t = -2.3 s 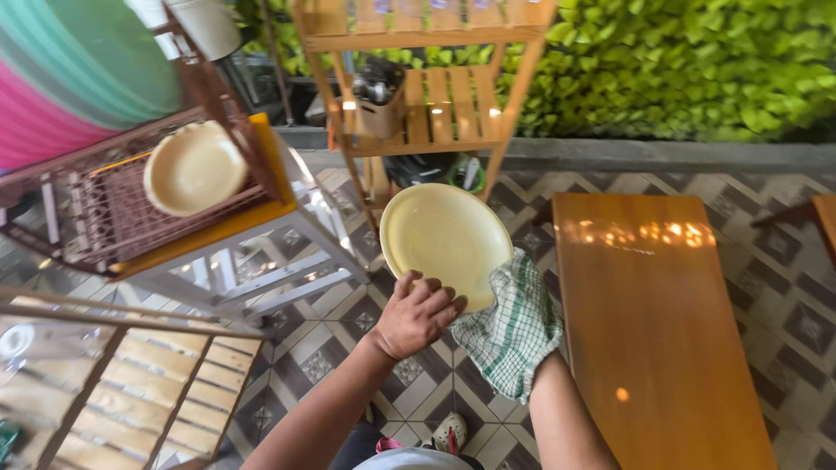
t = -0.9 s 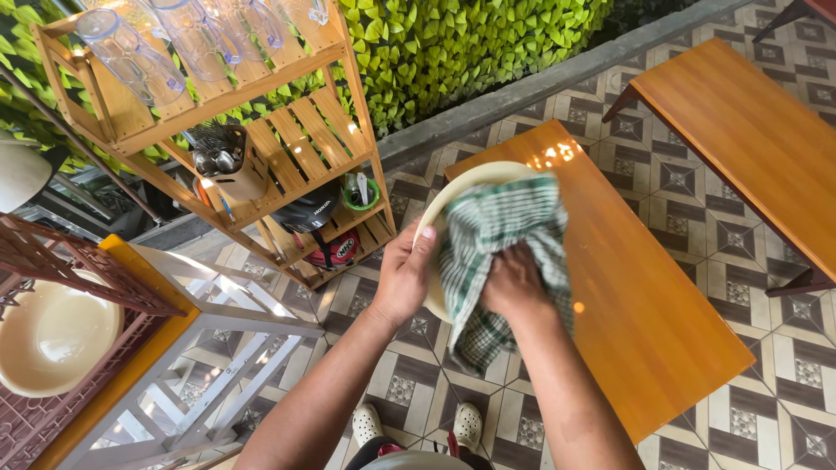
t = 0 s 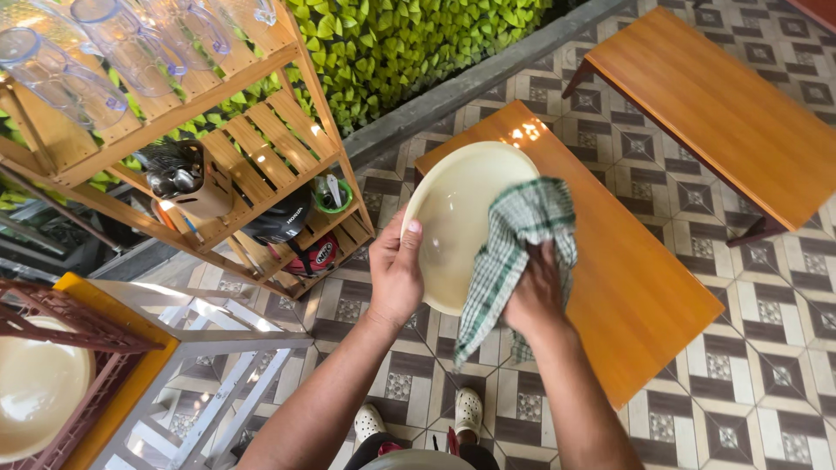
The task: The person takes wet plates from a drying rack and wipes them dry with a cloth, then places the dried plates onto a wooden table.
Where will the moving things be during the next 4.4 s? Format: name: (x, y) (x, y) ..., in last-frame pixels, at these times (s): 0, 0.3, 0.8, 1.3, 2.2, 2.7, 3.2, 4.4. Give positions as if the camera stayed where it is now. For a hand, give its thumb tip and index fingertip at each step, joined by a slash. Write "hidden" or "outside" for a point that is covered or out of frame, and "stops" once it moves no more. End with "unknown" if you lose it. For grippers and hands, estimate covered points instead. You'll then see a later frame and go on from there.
cream plastic plate: (470, 227) (479, 233) (502, 266) (620, 337) (557, 292) (563, 284) (550, 289) (556, 276)
green and white checked cloth: (517, 258) (468, 301) (536, 325) (686, 347) (550, 299) (592, 306) (601, 303) (563, 323)
left hand: (418, 224)/(427, 201) (414, 231)/(429, 216) (446, 239)/(466, 235) (559, 344)/(557, 355) (493, 253)/(513, 273) (505, 260)/(521, 281) (509, 253)/(518, 281) (504, 251)/(521, 275)
right hand: (487, 271)/(493, 237) (429, 336)/(430, 299) (516, 320)/(523, 287) (742, 350)/(725, 308) (499, 324)/(510, 293) (583, 315)/(594, 285) (609, 282)/(621, 266) (546, 341)/(561, 315)

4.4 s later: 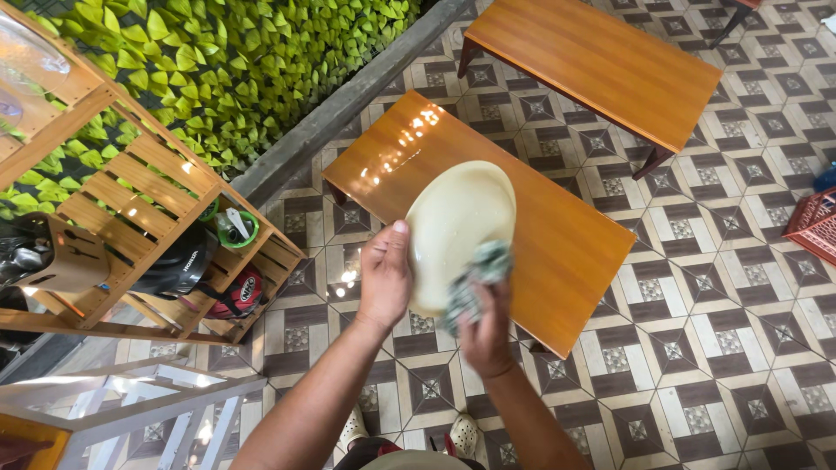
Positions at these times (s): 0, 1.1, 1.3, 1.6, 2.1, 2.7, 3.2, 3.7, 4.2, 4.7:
cream plastic plate: (460, 238) (465, 265) (470, 242) (465, 238) (476, 242) (451, 223) (462, 249) (431, 242) (449, 234) (465, 255)
green and white checked cloth: (478, 281) (569, 252) (486, 249) (509, 207) (463, 265) (486, 284) (513, 237) (478, 243) (484, 297) (513, 243)
left hand: (404, 225)/(429, 245) (427, 237)/(437, 257) (425, 224)/(440, 239) (428, 230)/(439, 246) (425, 234)/(444, 226) (399, 238)/(414, 220) (423, 246)/(436, 231) (378, 215)/(390, 212) (388, 234)/(392, 231) (452, 246)/(465, 222)
right hand: (468, 302)/(474, 274) (598, 242)/(598, 240) (450, 263)/(455, 245) (493, 222)/(502, 201) (432, 281)/(439, 262) (509, 269)/(512, 251) (507, 229)/(511, 199) (471, 261)/(489, 238) (507, 259)/(531, 254) (501, 246)/(514, 233)

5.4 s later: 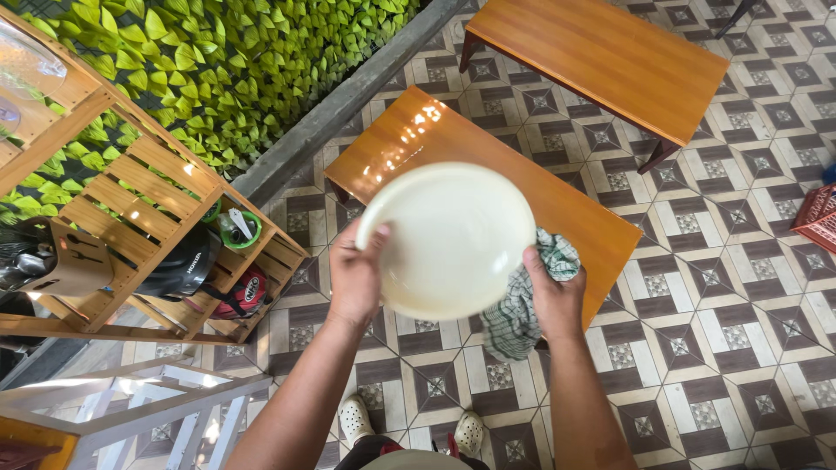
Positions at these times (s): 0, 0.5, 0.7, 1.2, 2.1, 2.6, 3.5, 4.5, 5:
cream plastic plate: (445, 240) (453, 264) (455, 250) (451, 255) (459, 247) (453, 290) (453, 306) (455, 276) (449, 272)
green and white checked cloth: (530, 294) (475, 227) (430, 237) (490, 269) (499, 257) (483, 267) (511, 304) (513, 267) (522, 289)
left hand: (390, 230)/(398, 226) (405, 248)/(402, 236) (409, 247)/(411, 232) (402, 232)/(413, 228) (402, 230)/(418, 222) (439, 278)/(455, 256) (450, 266)/(454, 267) (437, 256)/(446, 232) (406, 242)/(414, 237)
right hand: (529, 250)/(536, 237) (513, 259)/(536, 218) (431, 281)/(452, 259) (501, 264)/(500, 246) (469, 283)/(487, 248) (494, 269)/(496, 246) (520, 336)/(525, 255) (515, 283)/(529, 262) (508, 301)/(522, 289)

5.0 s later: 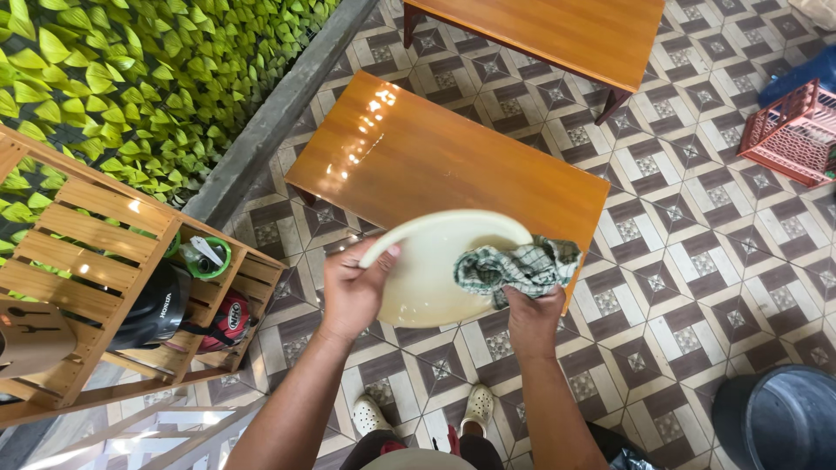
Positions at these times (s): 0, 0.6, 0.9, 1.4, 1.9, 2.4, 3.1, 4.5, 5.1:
cream plastic plate: (444, 268) (465, 259) (505, 230) (554, 244) (550, 199) (519, 158) (441, 212) (349, 190) (367, 191)
green and white checked cloth: (517, 269) (538, 256) (563, 256) (618, 257) (596, 236) (534, 214) (499, 225) (398, 174) (383, 177)
left hand: (398, 248)/(404, 242) (421, 245)/(425, 230) (446, 235)/(453, 230) (499, 228)/(502, 226) (489, 181)/(487, 163) (467, 173)/(468, 165) (419, 224)/(413, 217) (347, 210)/(326, 209) (361, 167)/(375, 167)
right hand: (505, 284)/(517, 269) (528, 271)/(541, 246) (555, 273)/(580, 264) (608, 270)/(620, 250) (582, 249)/(592, 232) (531, 221)/(539, 216) (499, 238)/(507, 226) (398, 183)/(403, 171) (385, 184)/(390, 165)

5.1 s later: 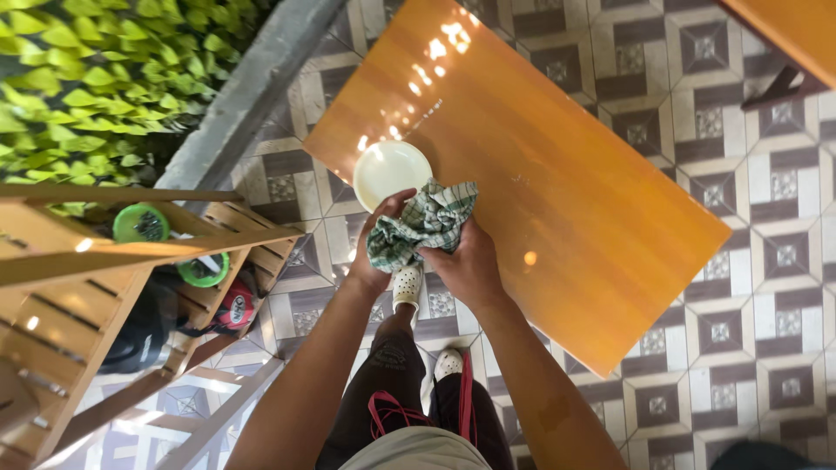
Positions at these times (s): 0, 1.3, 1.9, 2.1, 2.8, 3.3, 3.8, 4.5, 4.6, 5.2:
green and white checked cloth: (421, 225) outside outside outside outside outside outside outside outside outside
left hand: (391, 199)/(415, 190) outside outside outside outside outside outside outside outside outside
right hand: (419, 247)/(436, 211) outside outside outside outside outside outside outside outside outside

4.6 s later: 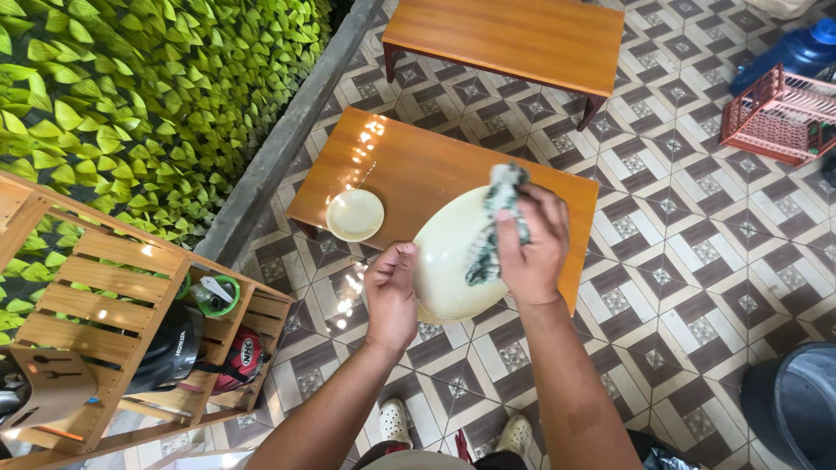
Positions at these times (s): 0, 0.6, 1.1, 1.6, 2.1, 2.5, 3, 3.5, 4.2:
green and white checked cloth: (498, 222) (534, 260) (621, 305) (600, 275) (530, 278) (576, 239) (600, 278) (615, 292) (641, 278)
cream plastic plate: (464, 255) (584, 267) (618, 275) (601, 301) (572, 236) (561, 255) (572, 212) (563, 276) (571, 216)
left hand: (407, 245)/(426, 255) (455, 257)/(496, 257) (505, 274)/(523, 274) (520, 286)/(534, 297) (463, 233)/(485, 246) (484, 246)/(502, 256) (465, 253)/(490, 231) (520, 245)/(520, 253) (472, 222)/(494, 219)
right hand: (492, 216)/(498, 203) (517, 289)/(512, 273) (614, 313)/(617, 294) (609, 260)/(620, 236) (498, 305)/(498, 293) (575, 239)/(590, 211) (602, 263)/(627, 250) (616, 265)/(613, 254) (657, 275)/(672, 265)

